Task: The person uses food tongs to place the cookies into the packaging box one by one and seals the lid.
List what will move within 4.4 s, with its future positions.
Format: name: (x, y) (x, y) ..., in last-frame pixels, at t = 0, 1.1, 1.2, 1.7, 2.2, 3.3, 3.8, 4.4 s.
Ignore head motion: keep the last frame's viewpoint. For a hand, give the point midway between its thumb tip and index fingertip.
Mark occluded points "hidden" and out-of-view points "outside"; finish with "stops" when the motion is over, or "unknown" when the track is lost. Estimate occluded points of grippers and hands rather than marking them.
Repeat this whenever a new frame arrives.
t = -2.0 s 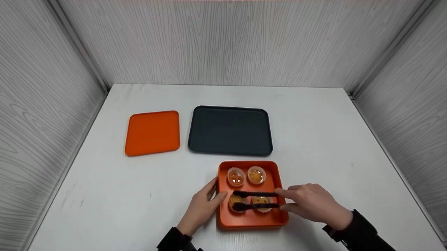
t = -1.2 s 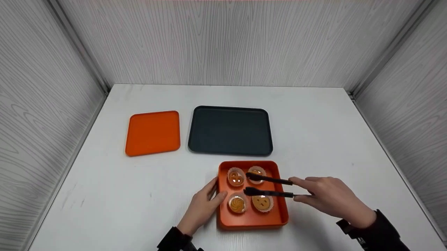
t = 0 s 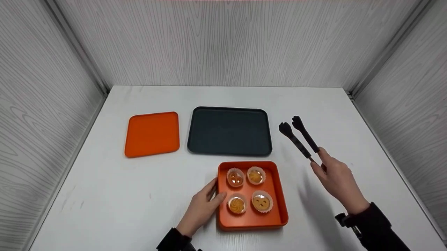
black-tipped metal food tongs: (309, 148) (295, 133) stops
right hand: (311, 153) (295, 140) (293, 139) (293, 139) (291, 133) (296, 138) (284, 156) (274, 176)

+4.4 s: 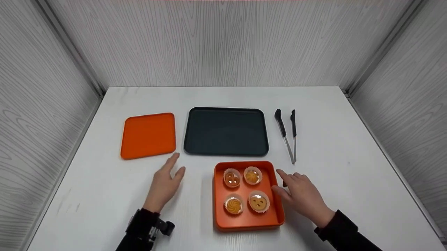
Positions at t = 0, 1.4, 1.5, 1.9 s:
left hand: (179, 157) (144, 158) (143, 160) (141, 160)
right hand: (271, 176) (271, 183) stops

